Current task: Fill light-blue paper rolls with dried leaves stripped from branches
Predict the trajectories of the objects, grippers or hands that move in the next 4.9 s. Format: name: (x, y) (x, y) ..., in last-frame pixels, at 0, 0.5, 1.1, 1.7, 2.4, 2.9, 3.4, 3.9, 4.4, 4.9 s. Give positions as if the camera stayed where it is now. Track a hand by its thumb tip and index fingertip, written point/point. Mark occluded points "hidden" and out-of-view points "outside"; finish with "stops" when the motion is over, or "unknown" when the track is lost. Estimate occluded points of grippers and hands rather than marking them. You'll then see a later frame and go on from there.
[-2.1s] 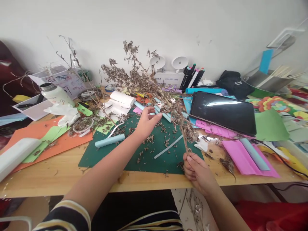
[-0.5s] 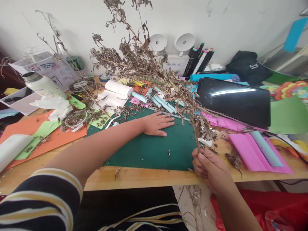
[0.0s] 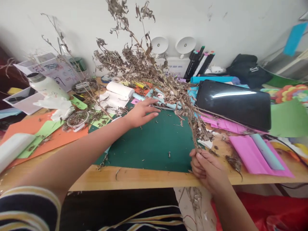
dried branch with thick stem: (166, 80) (156, 85) (156, 82) (152, 90) (147, 90) (132, 99) (140, 94) (133, 95) (138, 98) (139, 102)
left hand: (159, 115)/(160, 113) (173, 117)/(170, 125) (159, 114)/(157, 115) (166, 133)/(156, 138) (152, 145)/(150, 135) (169, 127)/(166, 149) (165, 153)/(153, 161) (168, 144)/(184, 133) (178, 159)/(179, 159) (178, 150)/(177, 150)
right hand: (195, 153)/(192, 156) (190, 153)/(188, 156) (190, 153)/(187, 156) (188, 154)/(185, 157) (183, 152)/(180, 156) (179, 157)/(174, 158) (181, 153)/(176, 156) (179, 154)/(175, 156) (179, 153)/(174, 155) (179, 153)/(177, 151)

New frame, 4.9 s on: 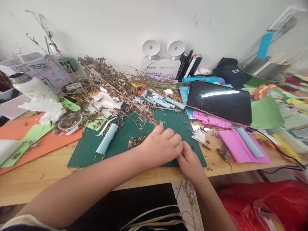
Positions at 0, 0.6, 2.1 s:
dried branch with thick stem: (135, 101) (138, 93) (130, 101)
left hand: (174, 146)/(173, 146) (167, 147)/(165, 148) (171, 140)/(165, 141)

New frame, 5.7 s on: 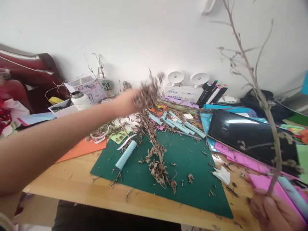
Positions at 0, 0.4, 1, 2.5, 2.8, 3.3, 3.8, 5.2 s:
dried branch with thick stem: hidden (203, 71) (175, 106) hidden hidden hidden hidden hidden
leafy dried branch: (147, 122) (147, 122) (147, 122) (141, 119) (141, 113) (151, 103) (153, 96) (144, 111)
pile of dried leaves: (160, 172) (163, 178) (156, 175) (170, 175) stops
left hand: (144, 105)/(145, 108) (145, 171)/(150, 171) (141, 160)/(148, 157) (154, 179)/(154, 169) (160, 192)/(158, 174) (182, 189)/(179, 166) (187, 138)/(183, 140) (167, 135)/(164, 138)

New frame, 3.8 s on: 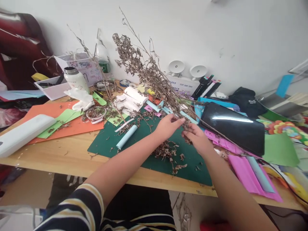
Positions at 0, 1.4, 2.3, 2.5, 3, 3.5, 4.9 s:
leafy dried branch: (154, 80) (143, 95) (142, 97) (146, 93) (144, 94) (141, 97) (142, 95)
light-blue paper roll: (127, 137) (127, 137) (127, 137) (127, 137) (133, 130) hidden (132, 140)
left hand: (184, 119)/(179, 122) (165, 117)/(162, 120) (165, 134)/(160, 130) (164, 130)/(157, 136) (141, 145)/(141, 142) (163, 129)/(159, 125) (169, 131)/(168, 123)
right hand: (183, 131)/(183, 127) (169, 126)/(172, 132) (168, 129)/(174, 133) (170, 127)/(177, 132) (169, 127)/(176, 132) (166, 128)/(172, 132) (165, 128)/(170, 132)

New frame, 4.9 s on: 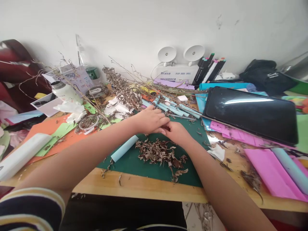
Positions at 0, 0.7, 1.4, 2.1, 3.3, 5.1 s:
leafy dried branch: (131, 96) (122, 86) (121, 105) (116, 97) (152, 100) hidden
left hand: (163, 133)/(162, 123) (151, 105)/(138, 105) (163, 146)/(163, 141) (151, 115)/(150, 116) (147, 92)/(148, 92) (118, 76)/(116, 76)
right hand: (159, 130)/(166, 133) (160, 130)/(167, 134) (159, 129)/(166, 133) (160, 128)/(164, 134) (199, 147)/(209, 158) unknown

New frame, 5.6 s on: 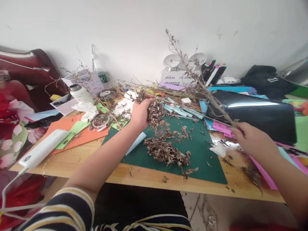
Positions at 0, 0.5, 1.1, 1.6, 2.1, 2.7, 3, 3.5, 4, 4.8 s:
leafy dried branch: (200, 82) (174, 104) stops
pile of dried leaves: (165, 152) (165, 152) (162, 151) (163, 153) (164, 151) (164, 151) (164, 151) (164, 151) (164, 151) (169, 144)
short bare twig: hidden hidden (141, 127) (134, 112) (132, 108) (124, 109) (41, 86) (145, 104) (196, 114) (245, 114)
right hand: (233, 130)/(233, 134) (172, 132)/(173, 110) (151, 134)/(147, 130) (162, 137)/(160, 134) (187, 122)/(182, 120) (152, 123)/(154, 123) (170, 131)/(170, 135) (161, 112)/(161, 105) (211, 128)/(209, 130) (247, 148)/(237, 146)

